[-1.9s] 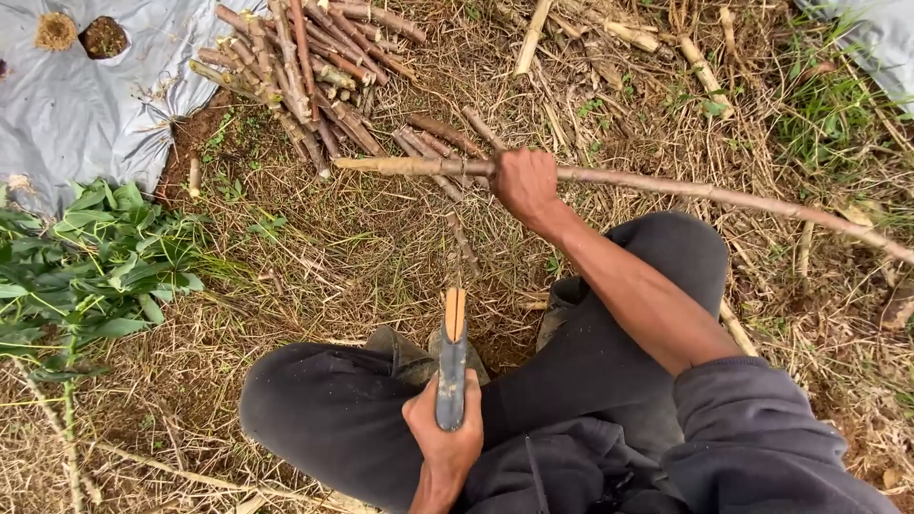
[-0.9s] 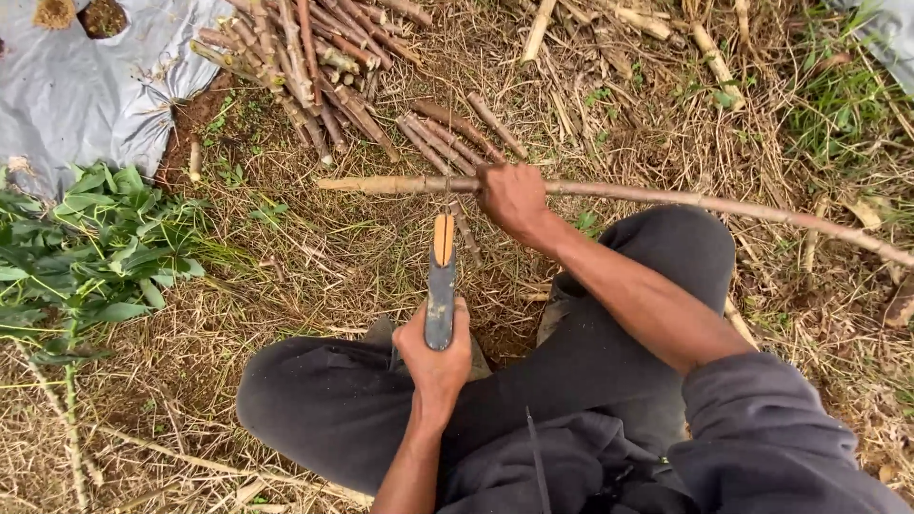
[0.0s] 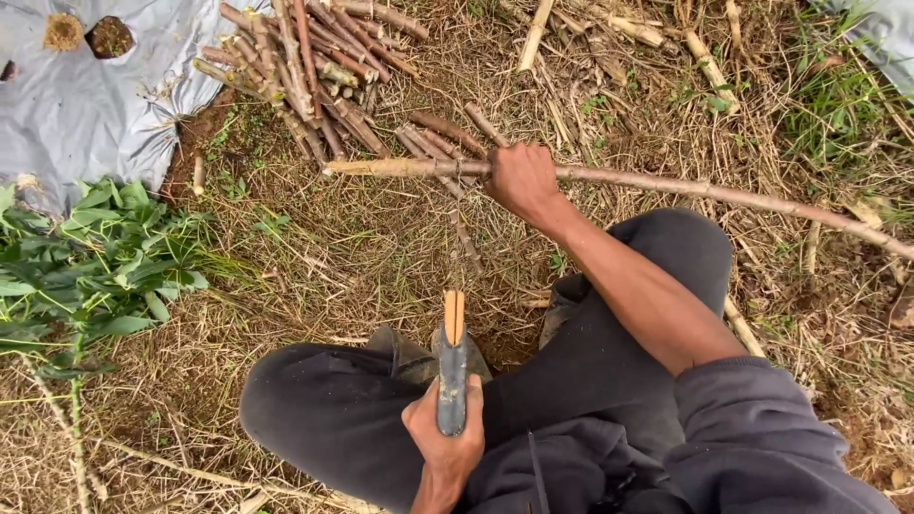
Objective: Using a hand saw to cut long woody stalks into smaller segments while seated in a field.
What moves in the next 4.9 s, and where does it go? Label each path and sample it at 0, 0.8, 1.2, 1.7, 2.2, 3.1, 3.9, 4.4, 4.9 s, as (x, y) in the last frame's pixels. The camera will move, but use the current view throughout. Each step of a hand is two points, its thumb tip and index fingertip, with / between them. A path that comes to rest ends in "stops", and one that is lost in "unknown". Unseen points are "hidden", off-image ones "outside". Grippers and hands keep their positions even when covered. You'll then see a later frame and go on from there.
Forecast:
hand saw with orange and grey handle: (454, 300) (456, 293) (442, 237) (451, 231) (446, 222) (448, 231) (456, 284) (431, 225) (452, 260)
long woody stalk: (640, 180) (641, 184) (634, 200) (637, 190) (637, 197) (645, 208) (652, 193) (636, 213) (643, 194)
left hand: (475, 382)/(472, 392) (479, 365)/(477, 399) (460, 310)/(463, 335) (467, 310)/(468, 318) (465, 299)/(467, 313) (465, 304)/(467, 324) (476, 363)/(476, 378) (450, 297)/(448, 320) (482, 331)/(470, 371)
right hand: (503, 155)/(505, 172) (505, 164)/(499, 173) (488, 183)/(486, 194) (491, 161)/(495, 182) (488, 173)/(492, 189) (484, 205)/(490, 206) (490, 161)/(497, 179) (479, 201)/(478, 210) (487, 165)/(494, 183)

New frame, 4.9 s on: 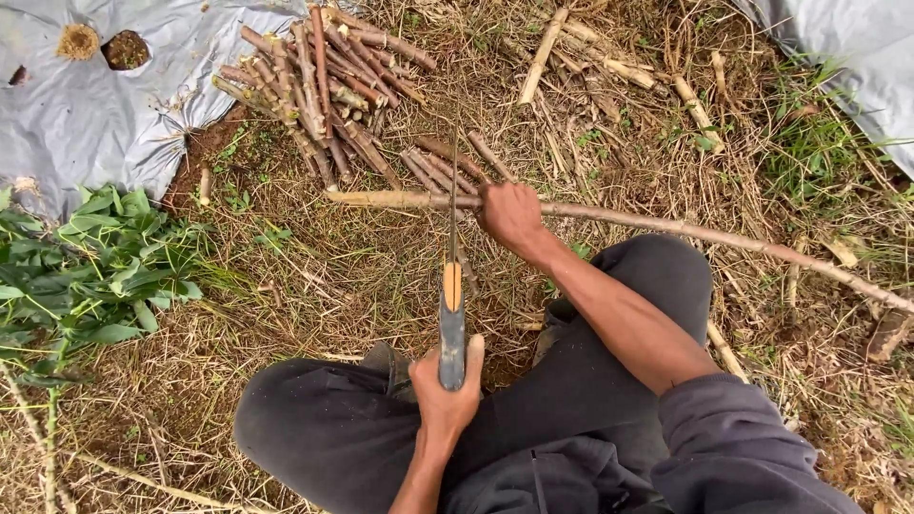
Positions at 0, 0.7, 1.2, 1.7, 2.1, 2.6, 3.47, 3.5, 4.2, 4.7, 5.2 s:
hand saw with orange and grey handle: (453, 271) (445, 300) (433, 298) (434, 290) (441, 273) (458, 278) (468, 297) (467, 300) (463, 306) (473, 278) (464, 321)
long woody stalk: (636, 220) (637, 219) (635, 230) (634, 234) (635, 226) (634, 200) (629, 214) (629, 215) (626, 216) (626, 230) (622, 222)
left hand: (479, 343)/(466, 382) (454, 383)/(444, 413) (444, 378)/(437, 401) (441, 373)/(430, 404) (447, 354)/(438, 377) (467, 361)/(469, 362) (484, 398)/(480, 400) (485, 402)/(481, 403) (478, 405)/(474, 418) (502, 362)/(492, 369) (475, 413)/(470, 428)
right hand: (488, 185)/(494, 202) (490, 214)/(504, 211) (488, 183)/(495, 200) (494, 184)/(500, 200) (494, 183)/(498, 189) (486, 177)/(501, 166) (492, 178)/(496, 198) (492, 178)/(496, 197) (492, 182)/(494, 202) (477, 195)/(483, 210) (494, 186)/(495, 203)

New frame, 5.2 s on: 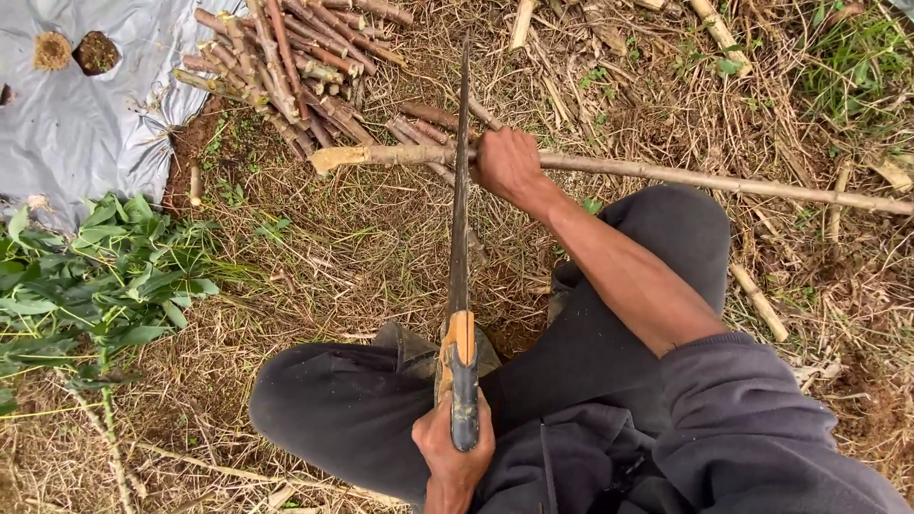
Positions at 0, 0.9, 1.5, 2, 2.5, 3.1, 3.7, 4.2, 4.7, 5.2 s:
hand saw with orange and grey handle: (460, 303) (449, 264) (455, 266) (445, 251) (453, 287) (453, 287) (451, 245) (455, 266) (455, 237) (425, 217)
long woody stalk: (634, 168) (633, 196) (637, 185) (627, 191) (631, 173) (635, 181) (641, 191) (645, 191) (657, 193) (703, 219)
left hand: (478, 396)/(474, 412) (473, 348)/(469, 347) (476, 354)/(471, 350) (463, 339)/(457, 333) (471, 380)/(468, 378) (473, 383)/(470, 377) (471, 333)/(470, 342) (480, 358)/(476, 370) (476, 326)/(474, 339) (448, 283)/(447, 290)
right hand: (489, 144)/(491, 163) (465, 175)/(477, 193) (480, 159)/(483, 178) (470, 173)/(473, 190) (483, 154)/(488, 165) (485, 163)/(486, 170) (484, 176)/(484, 187) (487, 168)/(489, 180) (480, 159)/(490, 176) (469, 200)/(468, 197)

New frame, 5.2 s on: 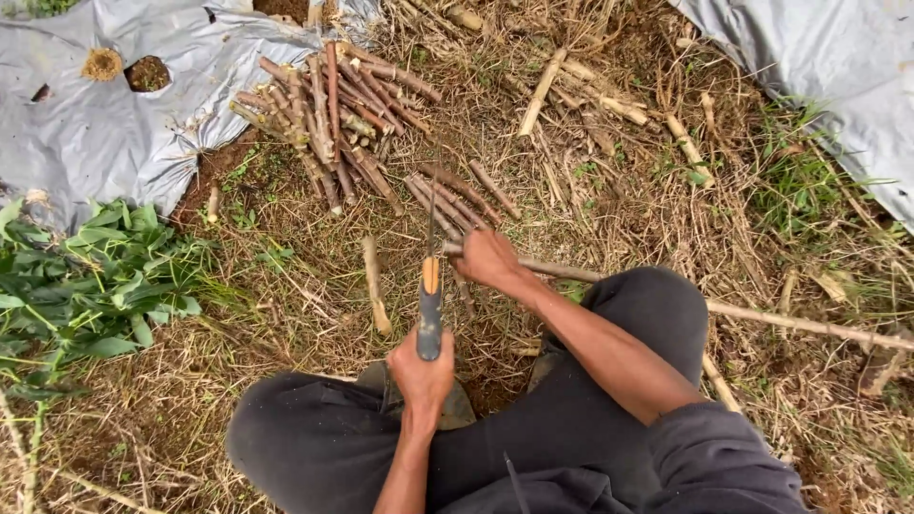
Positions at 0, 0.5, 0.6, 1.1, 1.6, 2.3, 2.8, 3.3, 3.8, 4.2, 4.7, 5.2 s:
hand saw with orange and grey handle: (431, 267) (319, 219) (264, 197) (155, 268) (79, 310) (125, 272) (237, 205) (294, 169) (346, 185) (500, 268) (520, 264) (525, 263)
long woody stalk: (671, 297) (672, 289) (660, 296) (455, 294) (455, 294) (455, 294) (675, 315) (679, 329) (676, 291) (757, 303) (737, 291) (703, 269)
short stalk segment with pale tip: (376, 286) (376, 286) (376, 286) (376, 286) (376, 286) (402, 236) (432, 216) stops
left hand: (444, 330)/(442, 337) (327, 309)/(331, 319) (281, 265)/(284, 273) (189, 283)/(216, 314) (143, 320)/(170, 336) (193, 305)/(219, 314) (297, 250)/(310, 265) (351, 227)/(353, 240) (389, 276)/(382, 295) (490, 365)/(481, 381) (503, 358)/(499, 363) (523, 361)/(507, 364)
right hand: (469, 261)/(467, 257) (488, 259)/(486, 253) (479, 267)/(478, 265) (293, 346)/(280, 311) (295, 267)/(297, 265) (406, 244)/(400, 245) (537, 260)/(544, 262) (575, 301)/(570, 290) (565, 194)/(561, 187) (556, 191)/(562, 213) (555, 197)/(554, 206) (567, 211)/(565, 192)

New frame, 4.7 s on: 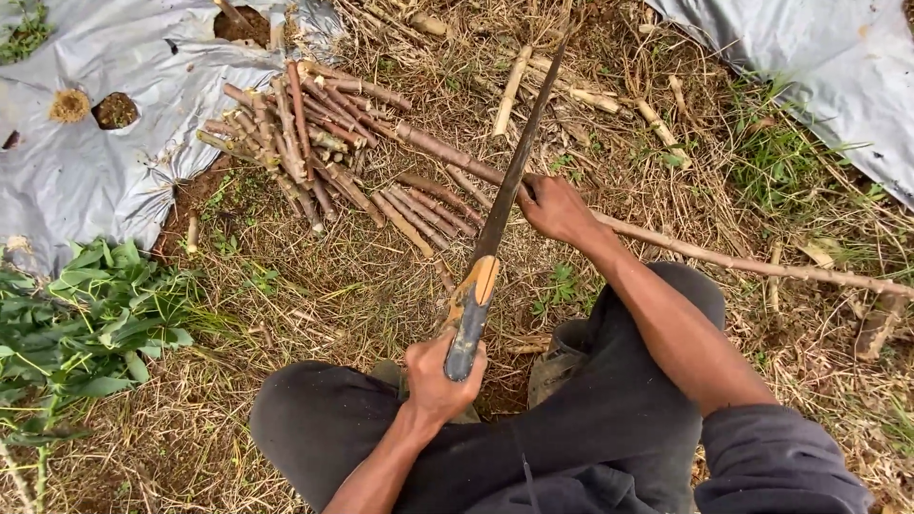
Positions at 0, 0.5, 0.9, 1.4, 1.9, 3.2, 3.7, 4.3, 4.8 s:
hand saw with orange and grey handle: (486, 254) (491, 253) (494, 256) (490, 257) (481, 271) (461, 257) (460, 254) (455, 277) (455, 306)
long woody stalk: (646, 236) (624, 224) (628, 223) (631, 218) (653, 223) (611, 208) (619, 203) (606, 207) (615, 190)
left hand: (478, 347)/(475, 353) (498, 349)/(483, 353) (500, 356)/(483, 359) (490, 355)/(481, 359) (476, 353)/(475, 354) (460, 322)/(456, 347) (459, 320)/(455, 345) (462, 352)/(459, 366) (461, 387)/(459, 404)
right hand: (519, 188)/(520, 198) (533, 201)/(529, 183) (528, 200)/(527, 193) (520, 199)/(521, 203) (510, 219)/(514, 228) (482, 243)/(483, 243) (485, 243)/(488, 245) (476, 228)/(486, 247) (485, 212)/(492, 230)

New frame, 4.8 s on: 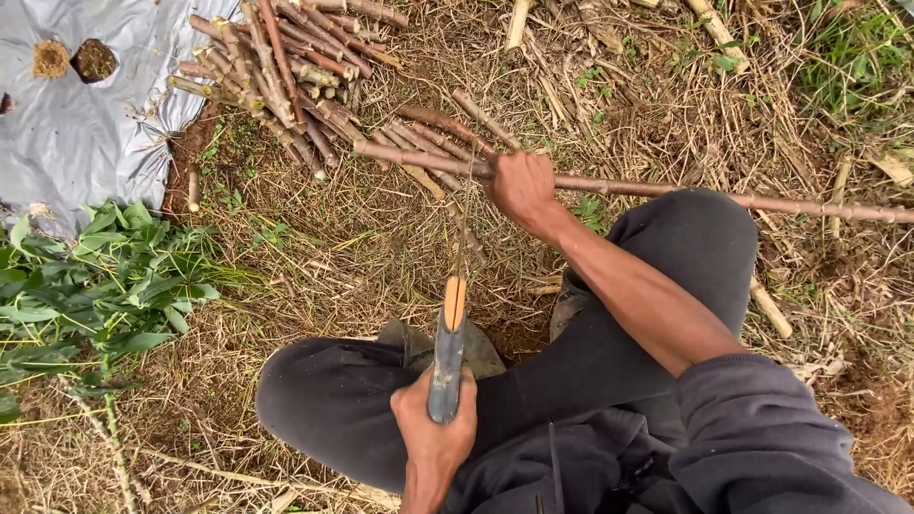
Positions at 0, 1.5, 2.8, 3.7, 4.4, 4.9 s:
hand saw with orange and grey handle: (456, 286) (437, 229) (436, 222) (433, 220) (447, 223) (451, 270)
long woody stalk: (631, 188) (626, 202) (627, 200) (623, 189) (632, 172) (634, 163)
left hand: (465, 373)/(464, 390) (441, 309)/(437, 321) (440, 301)/(434, 297) (437, 304)/(427, 303) (454, 306)/(448, 304) (470, 362)/(454, 381)
right hand: (492, 154)/(501, 174) (479, 191)/(481, 200) (481, 184)/(479, 193) (474, 178)/(479, 167) (491, 173)/(492, 166) (482, 139)/(498, 166)

